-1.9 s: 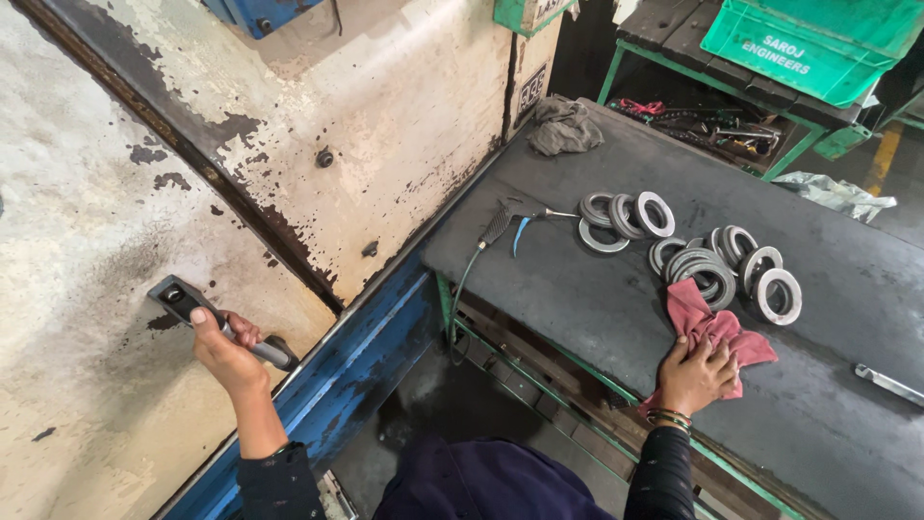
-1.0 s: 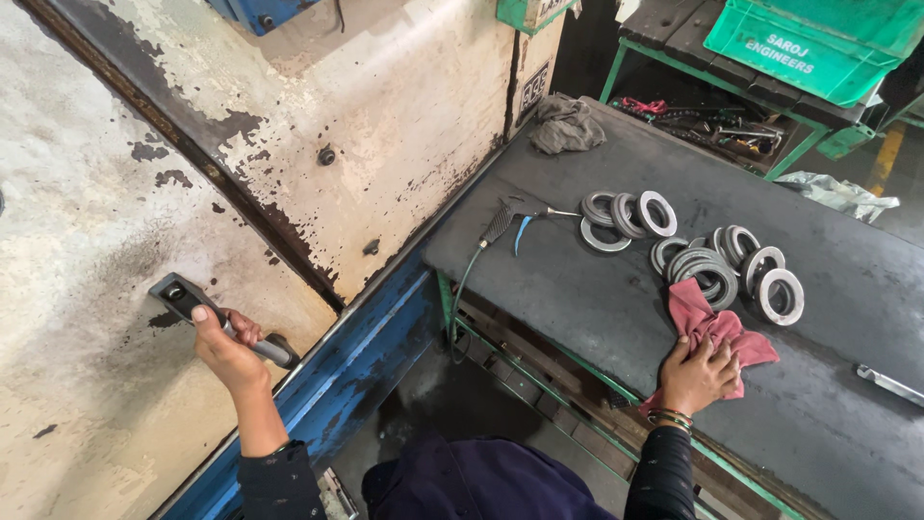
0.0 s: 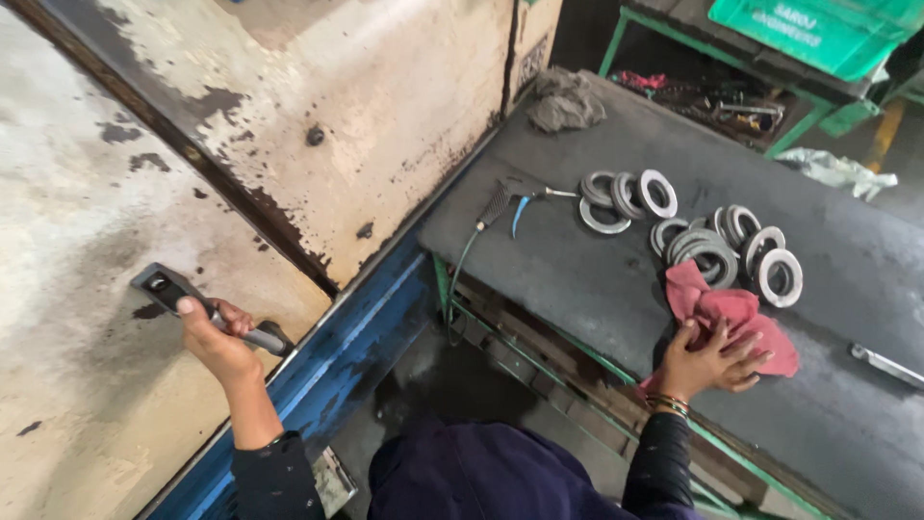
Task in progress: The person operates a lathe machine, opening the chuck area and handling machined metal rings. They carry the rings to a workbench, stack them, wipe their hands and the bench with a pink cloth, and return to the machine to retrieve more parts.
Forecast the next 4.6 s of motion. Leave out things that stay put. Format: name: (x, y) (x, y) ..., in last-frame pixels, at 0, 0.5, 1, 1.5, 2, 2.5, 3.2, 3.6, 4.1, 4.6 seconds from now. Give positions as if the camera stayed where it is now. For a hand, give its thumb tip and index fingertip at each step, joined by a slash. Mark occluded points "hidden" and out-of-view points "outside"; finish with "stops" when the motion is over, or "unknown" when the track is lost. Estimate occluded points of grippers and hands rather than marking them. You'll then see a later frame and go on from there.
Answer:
cream sliding lathe door with window: (98, 285) (98, 285) (98, 285) (98, 285) outside outside outside outside stops
pink cloth: (722, 318) (695, 334) (695, 334) (695, 334) (695, 334) (695, 334) hidden hidden hidden hidden
dull grey metal ring: (605, 214) (605, 214) (596, 211) (589, 250) (565, 308) (378, 486) (307, 370) (294, 345) (312, 350) (288, 340)
shiny machined metal ring: hidden hidden hidden hidden hidden hidden outside outside outside (122, 386)
left hand: (180, 305)/(224, 319) (165, 323)/(211, 338) (176, 323)/(222, 331) (184, 328)/(230, 322) (227, 269)/(264, 297) (177, 312)/(217, 339) outside outside outside (127, 342)/(142, 355)
right hand: (690, 317)/(724, 314) (609, 252)/(623, 235) (589, 219)/(597, 212) (587, 236)/(601, 226) (570, 296)/(564, 303) (399, 470)/(392, 466) (329, 362)/(317, 361) (314, 342)/(305, 343) (331, 349)/(325, 351) (311, 341)/(306, 336)

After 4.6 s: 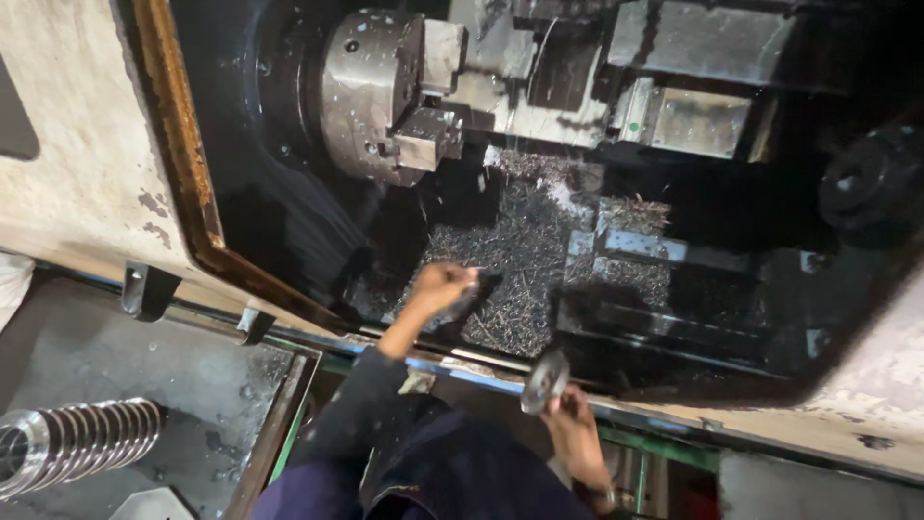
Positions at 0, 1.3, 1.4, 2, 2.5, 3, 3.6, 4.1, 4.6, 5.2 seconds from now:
cream sliding lathe door with window: (75, 173) (75, 173) (75, 173) (75, 173) (91, 187) (108, 196) (113, 192) (275, 186) (419, 233) (399, 262)
dull grey metal ring: (544, 381) (466, 109) (469, 114) (470, 114) (483, 109) (501, 98) hidden hidden hidden hidden
shiny machined metal ring: (456, 300) (195, 363) (193, 366) (199, 359) (210, 356) hidden hidden (321, 365) (530, 448) (559, 455)
left hand: (485, 269)/(477, 276) (178, 291)/(138, 312) (178, 295)/(139, 318) (183, 292)/(148, 316) (197, 288)/(167, 306) (221, 287)/(189, 296) (179, 284)/(209, 289) (272, 286)/(291, 298) (552, 352)/(541, 349) (566, 353)/(553, 354)
right hand: (551, 396)/(551, 384) (463, 131)/(484, 84) (468, 118)/(482, 89) (472, 103)/(480, 92) (485, 100)/(490, 101) (508, 93)/(510, 119) (483, 143)/(503, 140) outside unknown

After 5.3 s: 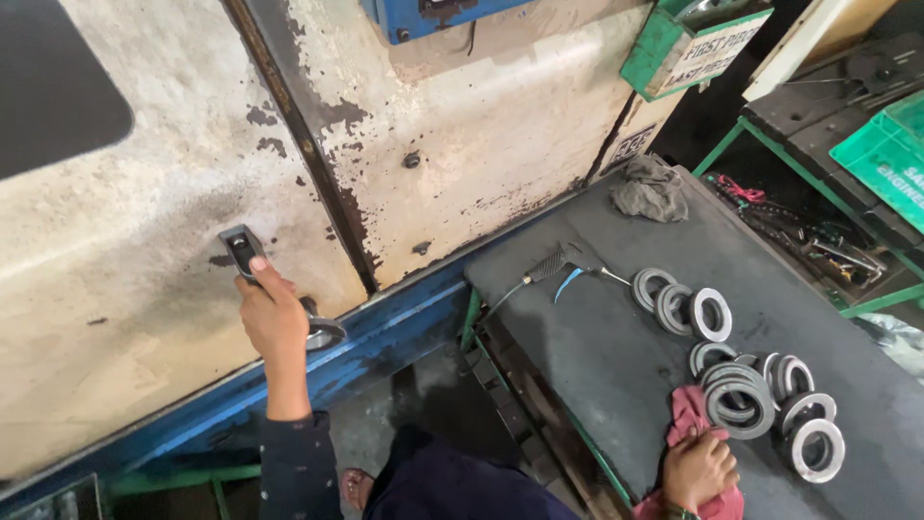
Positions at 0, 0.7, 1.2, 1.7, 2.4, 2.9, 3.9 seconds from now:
pink cloth: (696, 448) (620, 392) hidden hidden hidden hidden (590, 385)
shiny machined metal ring: (319, 335) (333, 334) outside outside outside outside hidden
left hand: (259, 259)/(272, 278) (291, 262)/(281, 270) (165, 503)/(158, 514) outside outside outside (352, 446)/(346, 427)
right hand: (695, 417)/(706, 434) (608, 344)/(623, 347) (400, 355)/(407, 345) (287, 393)/(285, 384) (299, 427)/(299, 416) (349, 424)/(352, 411) (625, 400)/(637, 379)

